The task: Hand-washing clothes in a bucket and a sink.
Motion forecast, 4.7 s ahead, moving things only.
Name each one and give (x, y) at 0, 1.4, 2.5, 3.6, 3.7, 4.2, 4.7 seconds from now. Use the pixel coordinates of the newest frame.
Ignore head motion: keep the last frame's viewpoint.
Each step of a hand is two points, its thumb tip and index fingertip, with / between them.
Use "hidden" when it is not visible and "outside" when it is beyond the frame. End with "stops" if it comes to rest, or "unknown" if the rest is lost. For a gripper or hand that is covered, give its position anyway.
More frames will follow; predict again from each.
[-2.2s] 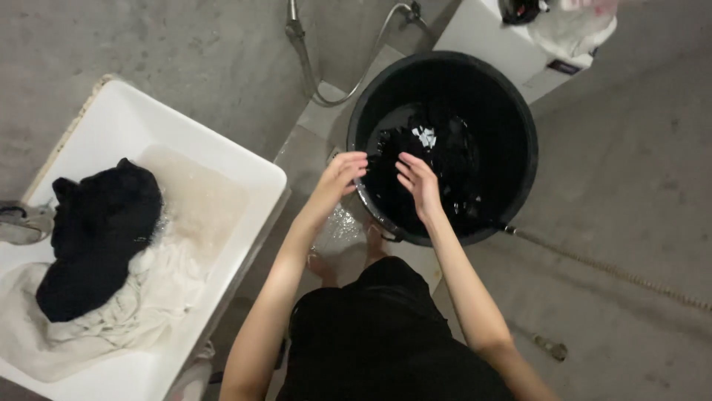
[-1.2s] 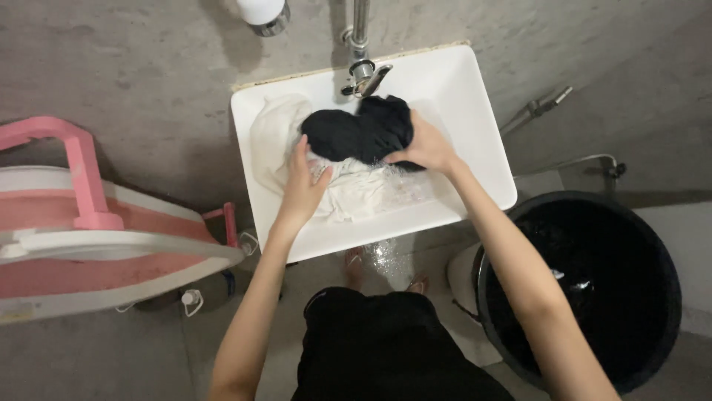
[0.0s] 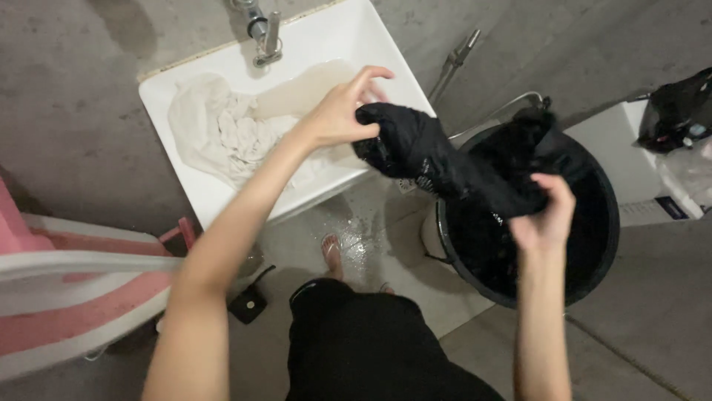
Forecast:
black garment: (445, 165) (365, 284) (468, 240) hidden hidden hidden hidden
white garment: (228, 131) (228, 131) (228, 131) (207, 88) (215, 85) (225, 85) (231, 86)
left hand: (377, 137)/(393, 88) (334, 289)/(338, 293) (471, 246)/(452, 232) (279, 125)/(253, 102) (265, 102)/(244, 90) (241, 83)/(239, 93) (244, 90)/(241, 98)
right hand: (545, 177)/(535, 168) (379, 315)/(380, 307) (423, 247)/(432, 230) (286, 115)/(274, 87) (274, 87)/(269, 62) (299, 125)/(284, 92) (310, 117)/(297, 98)

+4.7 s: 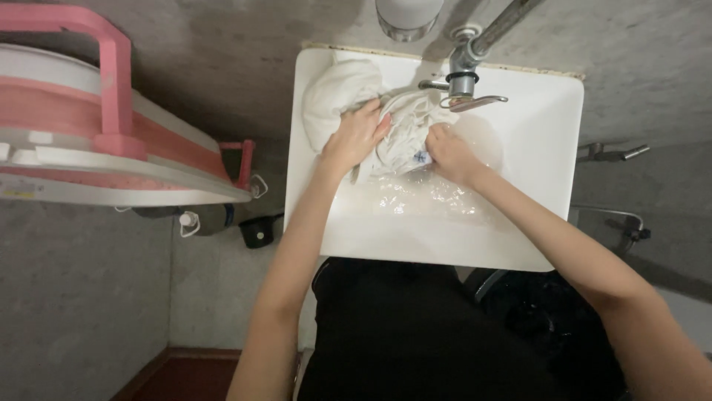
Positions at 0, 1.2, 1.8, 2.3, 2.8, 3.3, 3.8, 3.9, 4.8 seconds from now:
white garment: (384, 123) (377, 123) (378, 129) (370, 126) (386, 133) (393, 140) (397, 145) (396, 147) (372, 133)
metal tap handle: (476, 104) (476, 104) (462, 100) (453, 107) stops
left hand: (389, 120)/(379, 121) (385, 113)/(382, 114) (342, 111)/(360, 100) (385, 116)/(359, 83) (391, 122)/(362, 76) (378, 89)/(381, 89) (424, 113)/(388, 111) (417, 116)/(384, 122) (383, 89)/(391, 81)
right hand: (427, 167)/(428, 142) (426, 160)/(416, 135) (459, 101)/(450, 99) (384, 82)/(375, 78) (413, 106)/(404, 113) (448, 127)/(444, 108) (448, 115)/(456, 108) (447, 113)/(458, 107) (389, 96)/(387, 98)

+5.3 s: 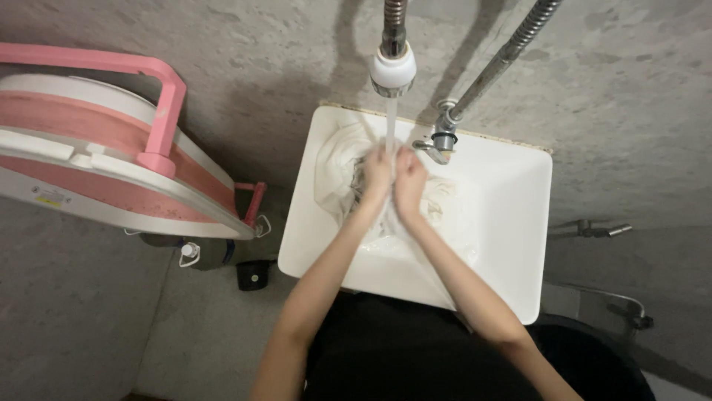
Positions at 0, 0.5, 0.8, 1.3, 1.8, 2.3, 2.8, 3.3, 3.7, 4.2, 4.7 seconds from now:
white garment: (378, 184) (384, 192) (385, 189) (384, 184) (370, 186) (382, 196) (359, 176) (364, 190) (364, 184) (351, 178) (361, 180)
left hand: (386, 145)/(389, 145) (377, 127)/(378, 116) (399, 141)/(401, 130) (381, 142)/(389, 138) (380, 146)/(387, 145) (382, 135)/(381, 132) (323, 110)/(307, 63) (376, 166)/(355, 119) (367, 144)/(364, 135) (403, 170)/(379, 155) (356, 163)/(345, 158)
right hand: (401, 153)/(393, 153) (411, 176)/(402, 173) (406, 158)/(394, 146) (403, 148)/(398, 138) (389, 145)/(386, 144) (396, 153)/(389, 147) (410, 194)/(416, 176) (374, 158)/(367, 128) (411, 192)/(414, 177) (413, 148)/(414, 145) (456, 165)/(454, 154)

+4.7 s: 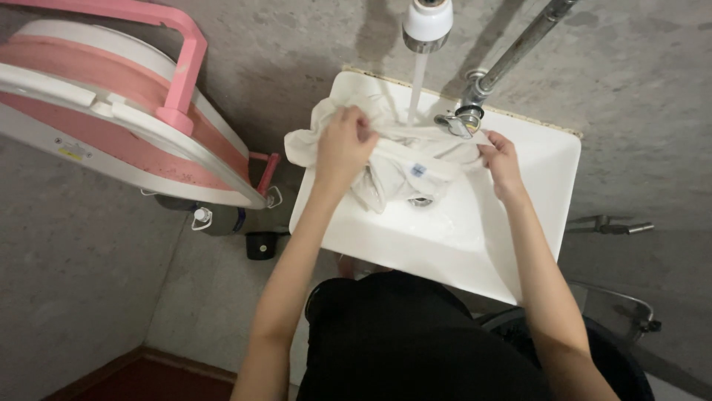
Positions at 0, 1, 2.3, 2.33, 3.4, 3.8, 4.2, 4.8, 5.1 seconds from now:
white garment: (378, 154) (376, 154) (370, 142) (371, 142) (380, 144) (381, 143) (405, 153) (416, 176) (420, 178)
left hand: (375, 135)/(364, 128) (387, 118)/(397, 117) (414, 170)/(406, 128) (416, 168)/(408, 128) (421, 162)/(420, 129) (421, 153)/(416, 121) (408, 132)/(382, 108) (393, 116)/(366, 86) (409, 154)/(397, 130)
right hand: (477, 147)/(476, 135) (421, 124)/(420, 123) (418, 137)/(423, 114) (421, 143)/(429, 125) (432, 202)/(435, 174) (437, 183)/(438, 168) (422, 153)/(439, 140) (517, 150)/(519, 152) (444, 188)/(451, 181)

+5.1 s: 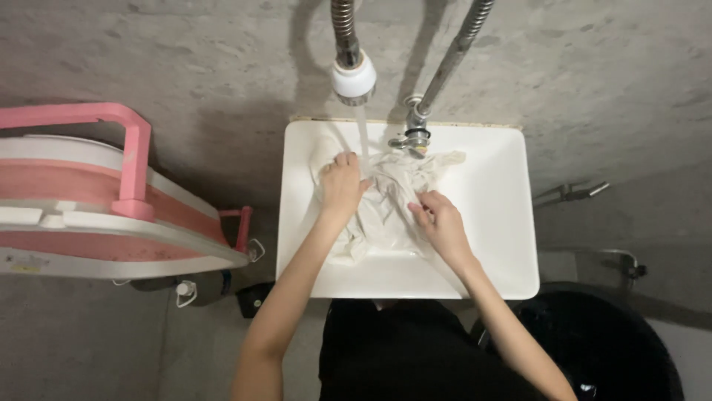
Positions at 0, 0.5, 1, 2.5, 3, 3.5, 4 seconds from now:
white garment: (384, 200) (359, 199) (351, 199) (359, 190) (355, 173) (354, 179) (373, 185)
left hand: (368, 180)/(350, 160) (334, 168)/(325, 160) (382, 182)/(381, 171) (362, 139)/(369, 142) (353, 175)/(352, 161) (333, 131)/(351, 134) (354, 164)/(354, 123)
right hand: (408, 205)/(413, 196) (405, 163)/(407, 164) (392, 182)/(415, 168) (376, 189)/(405, 176) (370, 158)/(367, 163) (330, 165)/(364, 148) (467, 236)/(464, 228)

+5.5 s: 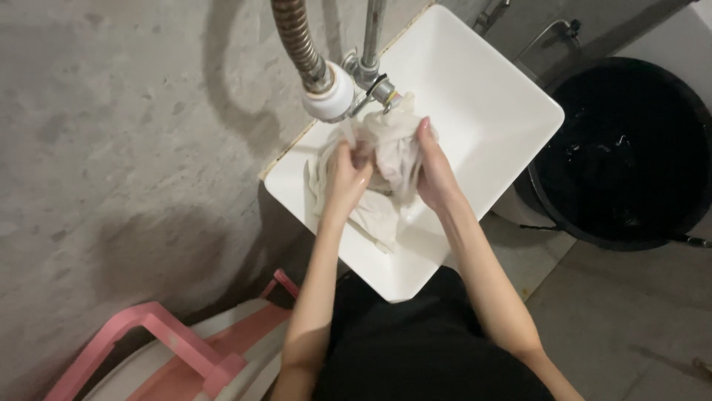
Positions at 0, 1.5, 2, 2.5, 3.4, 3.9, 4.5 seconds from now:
white garment: (373, 167) (369, 176) (373, 177) (377, 174) (381, 174) (378, 182) (377, 166)
left hand: (369, 156)/(346, 133) (356, 155)/(351, 148) (335, 151)/(347, 140) (336, 156)/(347, 147) (347, 154)/(356, 147) (340, 153)/(355, 143) (337, 151)/(349, 143)
right hand: (423, 119)/(392, 129) (352, 126)/(353, 138) (341, 137)/(345, 129) (345, 169)/(351, 169) (380, 179)/(380, 181) (363, 149)/(370, 155) (371, 165)/(372, 168)

